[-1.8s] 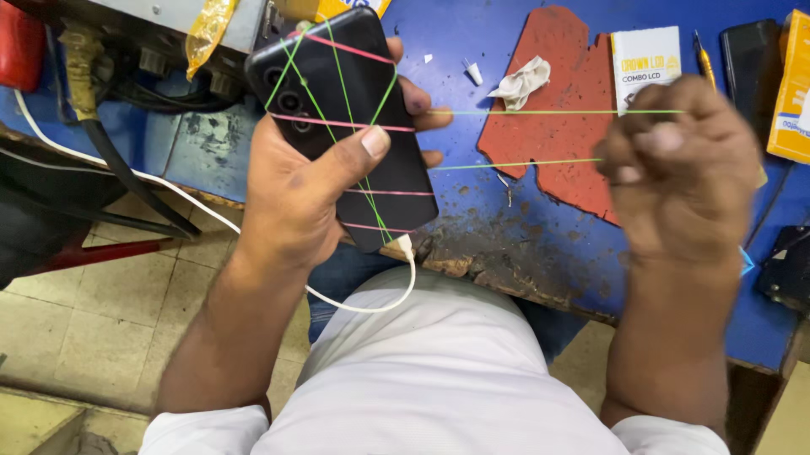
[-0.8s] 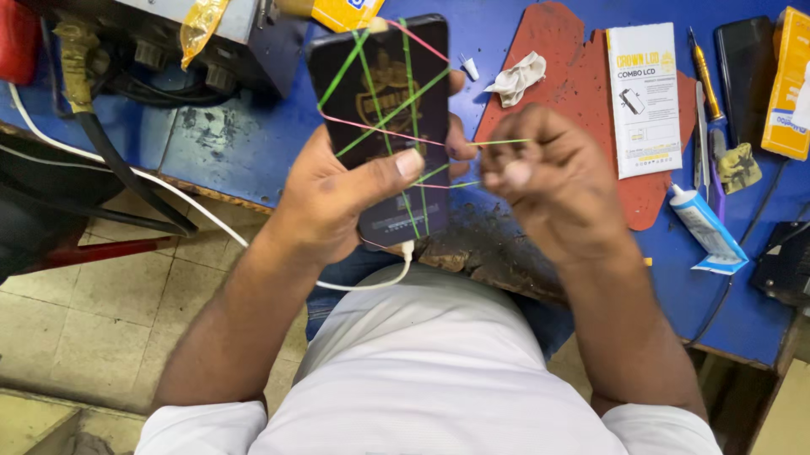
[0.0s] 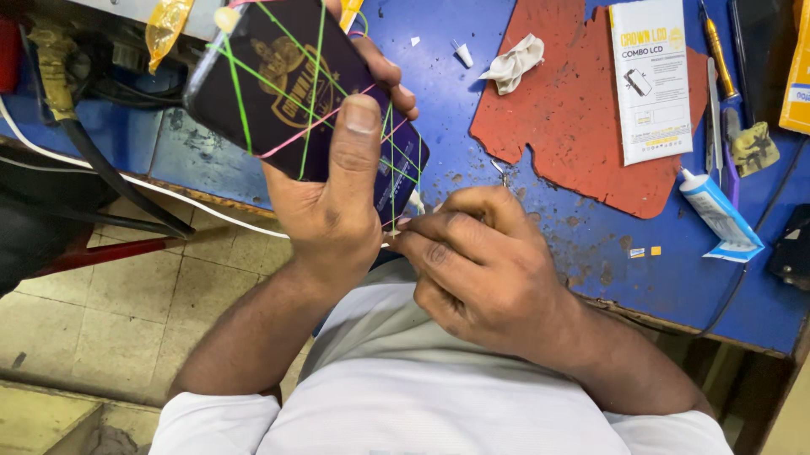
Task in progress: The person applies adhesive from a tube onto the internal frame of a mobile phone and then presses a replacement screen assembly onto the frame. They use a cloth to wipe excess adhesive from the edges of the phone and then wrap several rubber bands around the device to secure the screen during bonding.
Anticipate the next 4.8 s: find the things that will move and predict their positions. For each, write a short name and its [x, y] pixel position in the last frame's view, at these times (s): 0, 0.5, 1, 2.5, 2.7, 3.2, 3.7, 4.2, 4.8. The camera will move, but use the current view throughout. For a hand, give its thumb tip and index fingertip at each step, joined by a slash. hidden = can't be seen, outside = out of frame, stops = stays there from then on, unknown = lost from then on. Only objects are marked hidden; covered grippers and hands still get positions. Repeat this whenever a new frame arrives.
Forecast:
black phone wrapped in rubber bands: [304, 107] [285, 103] [294, 109] [440, 122] [451, 123] [430, 149] [439, 169] [456, 194] [456, 161]
green rubber band: [395, 190] [384, 187] [388, 183] [435, 186] [442, 183] [435, 198] [445, 215] [456, 241] [462, 205]
white charging cable: [416, 202] [415, 193] [424, 181] [429, 239] [437, 236] [424, 268] [430, 276] [434, 292] [443, 262]
left hand: [366, 106]/[336, 41] [326, 137]/[308, 61] [361, 179]/[279, 60] [375, 48]/[482, 74] [390, 53]/[484, 78] [434, 155]/[445, 86] [446, 172]/[454, 103] [466, 203]/[475, 129] [467, 171]/[457, 93]
right hand: [423, 262]/[399, 235] [432, 271]/[396, 228] [440, 272]/[403, 227] [458, 234]/[457, 191] [463, 231]/[463, 191] [468, 261]/[469, 221] [523, 179]/[523, 157] [527, 155]/[539, 112] [543, 150]/[554, 101]

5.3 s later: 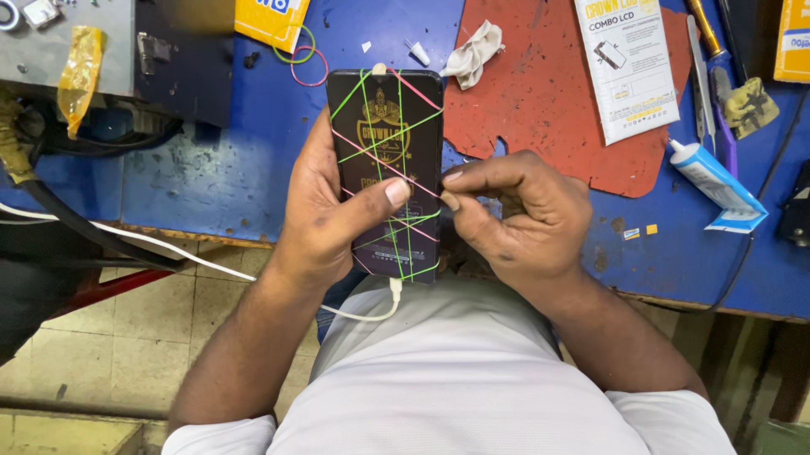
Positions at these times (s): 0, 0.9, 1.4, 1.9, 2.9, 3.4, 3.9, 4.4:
black phone wrapped in rubber bands: [389, 174] [385, 178] [391, 183] [371, 159] [420, 112] [435, 111] [445, 124] [435, 137]
green rubber band: [405, 226] [401, 229] [405, 231] [392, 203] [416, 161] [428, 163] [437, 178] [431, 191]
white charging cable: [396, 289] [395, 294] [395, 300] [396, 272] [409, 235] [416, 237] [425, 253] [421, 263]
left hand: [400, 188]/[384, 100] [395, 194]/[387, 114] [401, 198]/[397, 117] [366, 158]/[357, 91] [380, 210]/[356, 125] [384, 218]/[366, 138] [393, 225]/[384, 151] [394, 223]/[393, 163]
right hand: [454, 195]/[462, 180] [452, 212]/[463, 199] [446, 209]/[465, 207] [464, 188]/[463, 163] [446, 188]/[438, 147] [452, 190]/[449, 141] [451, 200]/[441, 148] [439, 210]/[439, 142]

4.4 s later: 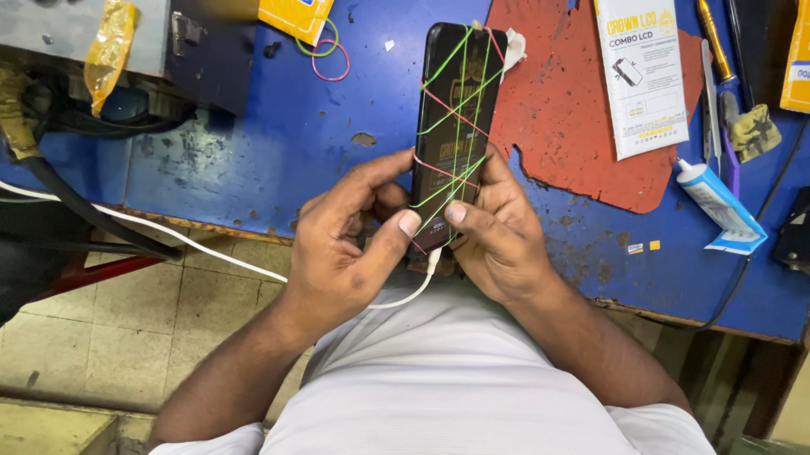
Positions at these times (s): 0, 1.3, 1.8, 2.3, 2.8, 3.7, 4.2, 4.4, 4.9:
black phone wrapped in rubber bands: [456, 133] [448, 165] [448, 163] [444, 155] [477, 131] [480, 122] [496, 126] [492, 126] [460, 129]
green rubber band: [448, 187] [439, 211] [439, 210] [441, 203] [458, 182] [455, 175] [457, 187] [454, 185] [444, 185]
white charging cable: [434, 259] [424, 265] [426, 266] [435, 274] [432, 253] [424, 242] [419, 233] [420, 233] [420, 242]
left hand: [411, 217]/[414, 156] [394, 173]/[387, 190] [392, 174]/[393, 186] [381, 201]/[403, 170] [373, 202]/[391, 198] [406, 215]/[403, 182] [407, 221]/[398, 186] [405, 221]/[398, 188] [390, 199]/[391, 164]
right hand: [454, 207]/[456, 139] [438, 227]/[474, 139] [437, 225]/[471, 136] [445, 224]/[451, 134] [459, 198]/[483, 122] [462, 200]/[495, 125] [462, 205]/[501, 130] [461, 205]/[499, 129] [450, 208]/[472, 127]

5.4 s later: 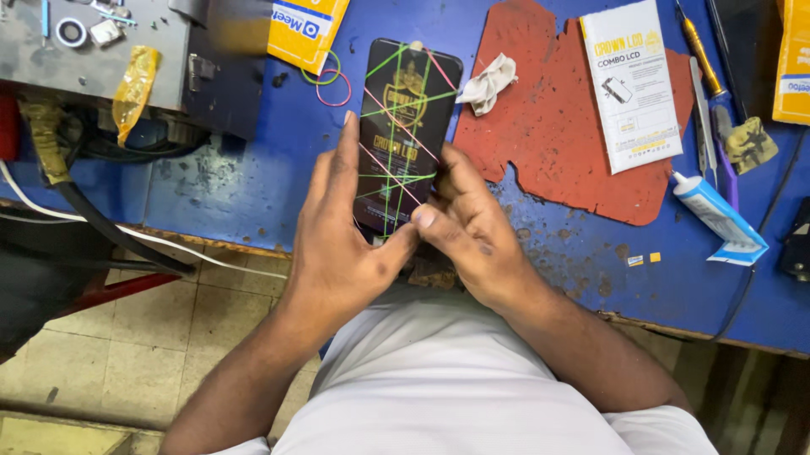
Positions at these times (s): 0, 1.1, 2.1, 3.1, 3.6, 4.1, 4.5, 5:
black phone wrapped in rubber bands: [402, 136] [505, 107] [461, 143] [454, 147] [442, 161] [461, 145] [465, 144] [468, 140]
green rubber band: [395, 182] [469, 151] [449, 166] [445, 175] [432, 184] [437, 186] [439, 183] [453, 160]
white charging cable: [380, 241] [417, 242] [397, 200] [388, 229] [384, 243] [366, 235] [368, 235] [427, 222]
left hand: [414, 222]/[345, 112] [411, 250]/[413, 256] [439, 226]/[408, 171] [428, 231]/[396, 174] [395, 215]/[380, 177] [407, 221]/[380, 184] [395, 221]/[380, 182] [409, 236]/[416, 217]
right hand: [420, 211]/[419, 138] [483, 155]/[513, 86] [478, 169]/[454, 135] [467, 178]/[450, 138] [452, 185]/[435, 147] [453, 189]/[465, 126] [455, 186]/[468, 128] [482, 162]/[462, 130]

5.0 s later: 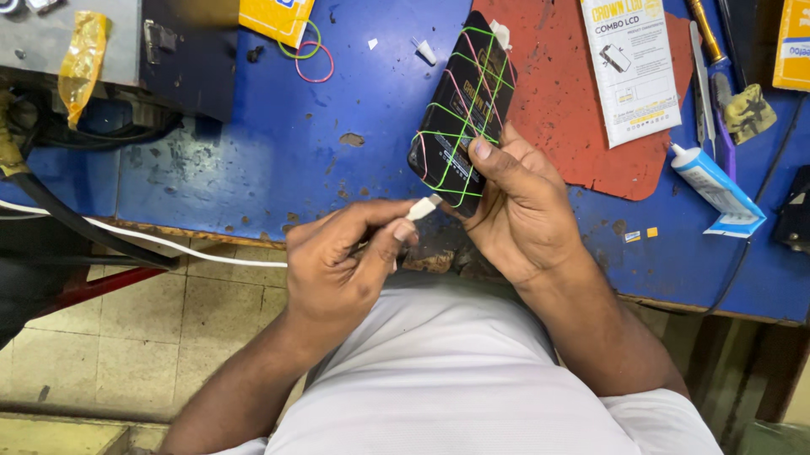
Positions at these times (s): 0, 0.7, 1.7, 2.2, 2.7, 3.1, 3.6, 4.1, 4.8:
black phone wrapped in rubber bands: [466, 116] [516, 103] [347, 46] outside outside stops
green rubber band: [449, 139] [466, 151] hidden hidden hidden hidden hidden hidden hidden
white charging cable: [423, 207] [412, 208] [212, 265] [294, 239] [269, 107] stops
blue and white adhesive tube: [718, 191] [718, 191] [718, 191] [713, 177] [733, 145] [696, 100] [681, 106] [675, 117] [659, 124]
crumpled white cloth: [500, 35] [500, 35] [500, 35] [500, 35] [500, 35] [500, 35] [500, 35] [568, 32] [638, 80]
small white tube cap: [427, 52] [427, 52] [427, 52] [427, 52] [427, 52] [409, 24] hidden hidden hidden
left hand: [404, 222]/[411, 202] [399, 219]/[400, 207] [379, 133]/[303, 19] [352, 68]/outside [417, 48]/[459, 0] [414, 28]/[423, 12] outside [503, 48]/[506, 38] [585, 119]/[589, 84]
right hand: [481, 141]/[458, 107] [477, 166]/[515, 90] [460, 171]/[451, 156] [682, 191]/[711, 147] [686, 148]/[728, 106] [657, 98]/[696, 46] [643, 112]/[669, 66] [626, 124]/[662, 79] [613, 135]/[650, 86]

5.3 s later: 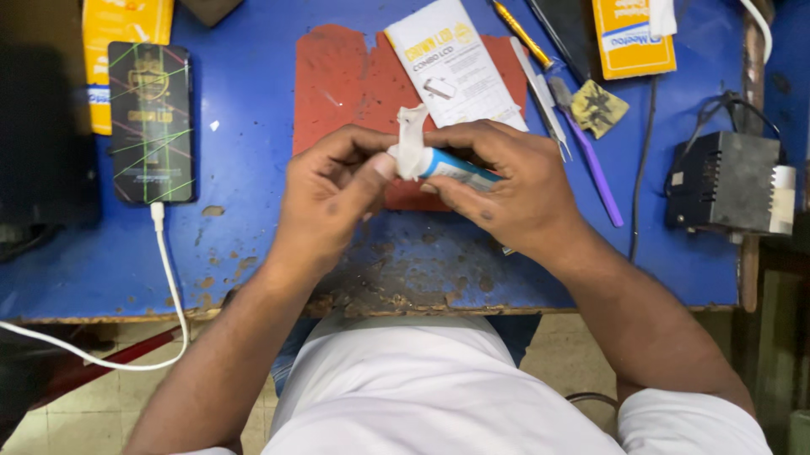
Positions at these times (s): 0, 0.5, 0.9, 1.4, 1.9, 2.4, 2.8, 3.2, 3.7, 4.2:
blue and white adhesive tube: [456, 169] [413, 186] [405, 188] [418, 175] [442, 155] [465, 153] [445, 166] [458, 156] stops
crumpled white cloth: [410, 143] [399, 147] [397, 160] [361, 132] [285, 61] [279, 69] stops
small white tube cap: hidden hidden hidden hidden hidden [388, 84] [376, 96] [391, 89] [414, 104] [418, 109]
left hand: [388, 166]/[397, 150] [387, 163]/[383, 155] [384, 168]/[373, 168] [348, 146]/[337, 149] [266, 43]/[272, 23] [380, 87]/[404, 71] [374, 94]/[375, 85] [377, 88]/[397, 49] [401, 103]/[410, 83] [406, 107]/[414, 88]
right hand: [434, 183]/[433, 136] [416, 191]/[414, 145] [417, 191]/[414, 156] [423, 174]/[424, 143] [442, 149]/[449, 112] [462, 155]/[474, 113] [455, 165]/[475, 125] [457, 161]/[477, 118] [456, 164]/[474, 112] [456, 164]/[474, 112]

